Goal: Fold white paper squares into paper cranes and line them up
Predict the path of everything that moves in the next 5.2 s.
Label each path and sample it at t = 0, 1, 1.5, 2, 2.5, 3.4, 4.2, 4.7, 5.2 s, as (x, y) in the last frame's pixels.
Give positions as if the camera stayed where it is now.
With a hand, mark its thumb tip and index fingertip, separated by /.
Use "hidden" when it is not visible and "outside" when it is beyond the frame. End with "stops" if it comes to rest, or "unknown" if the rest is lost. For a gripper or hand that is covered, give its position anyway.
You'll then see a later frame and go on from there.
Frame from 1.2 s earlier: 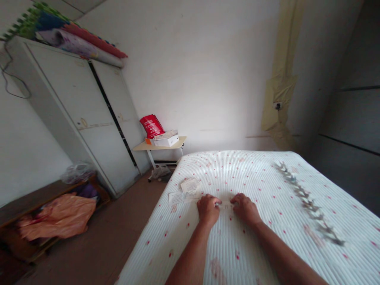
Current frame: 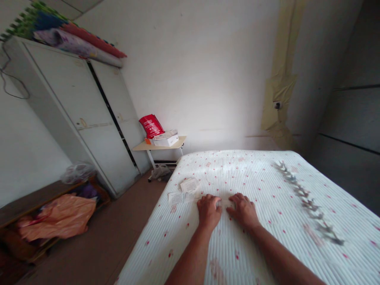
white paper square: (225, 203) (223, 206) (224, 209) (227, 213) (228, 210) (226, 206) stops
left hand: (219, 207)/(221, 200) (216, 207)/(222, 206) (220, 210)/(225, 208) (222, 214)/(225, 217) (222, 212)/(224, 215) (220, 208)/(219, 210) stops
right hand: (231, 208)/(230, 200) (229, 209)/(224, 207) (231, 209)/(228, 212) (232, 215)/(231, 217) (235, 209)/(234, 215) (234, 204)/(235, 207) (235, 207)/(237, 210) (236, 204)/(236, 205) (236, 204)/(235, 205)

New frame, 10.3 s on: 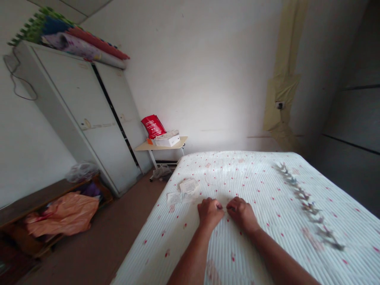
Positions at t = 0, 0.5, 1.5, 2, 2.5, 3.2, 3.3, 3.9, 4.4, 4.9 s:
right hand: (232, 208)/(228, 210) (232, 209)/(228, 210) (233, 209)/(228, 210) (232, 209)/(228, 210) (238, 210)/(230, 209) (230, 206)/(230, 207) (229, 206)/(230, 206) (233, 204)/(232, 202) (234, 202)/(232, 200) (231, 202)/(231, 193)

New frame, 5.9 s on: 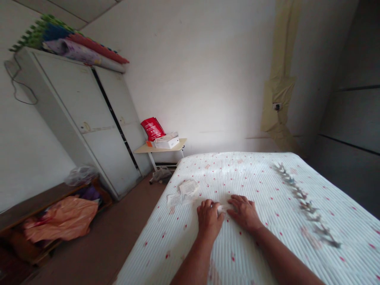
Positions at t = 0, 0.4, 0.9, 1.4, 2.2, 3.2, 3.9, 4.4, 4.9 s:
left hand: (222, 214)/(221, 206) (221, 214)/(222, 207) (221, 213)/(223, 207) (221, 214)/(224, 205) (220, 212)/(225, 208) (223, 217)/(228, 217) (219, 216)/(227, 214) (219, 213)/(225, 211) (216, 210)/(222, 207)
right hand: (230, 209)/(228, 202) (235, 210)/(230, 205) (236, 211)/(228, 205) (236, 212)/(229, 207) (233, 215)/(232, 217) (237, 215)/(234, 216) (240, 215)/(236, 217) (241, 215)/(237, 216) (238, 211)/(234, 202)

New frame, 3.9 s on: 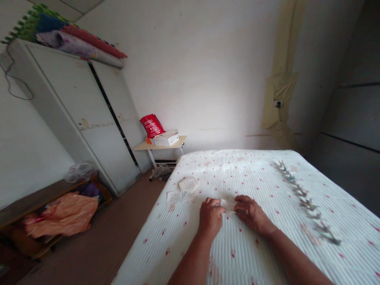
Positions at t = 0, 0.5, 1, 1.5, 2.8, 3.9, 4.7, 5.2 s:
left hand: (219, 213)/(227, 211) (219, 210)/(225, 208) (216, 207)/(222, 204) (220, 207)/(226, 203) (224, 211)/(228, 208) (224, 209)/(227, 209) (226, 210)/(227, 211) (226, 204)/(227, 208)
right hand: (240, 212)/(235, 214) (241, 213)/(237, 213) (237, 208)/(234, 199) (237, 204)/(236, 206) (233, 208)/(232, 210) (234, 206)/(236, 208) stops

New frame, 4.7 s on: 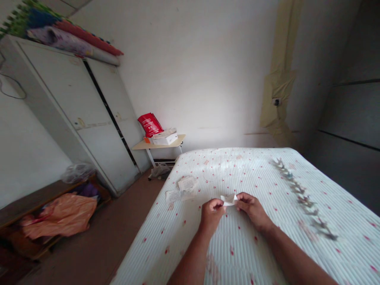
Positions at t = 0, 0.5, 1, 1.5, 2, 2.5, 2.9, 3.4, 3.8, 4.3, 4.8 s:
left hand: (225, 208)/(226, 209) (225, 203)/(226, 206) (228, 206)/(229, 207) (227, 209)/(227, 212) (225, 210)/(227, 211) (228, 210)/(224, 199) (228, 210)/(226, 202) (226, 207)/(227, 210) stops
right hand: (234, 201)/(237, 205) (234, 201)/(236, 204) (234, 202)/(236, 205) (232, 207)/(235, 208) (230, 209)/(233, 210) (231, 209)/(234, 206) (230, 209)/(232, 209) (229, 208)/(232, 211) stops

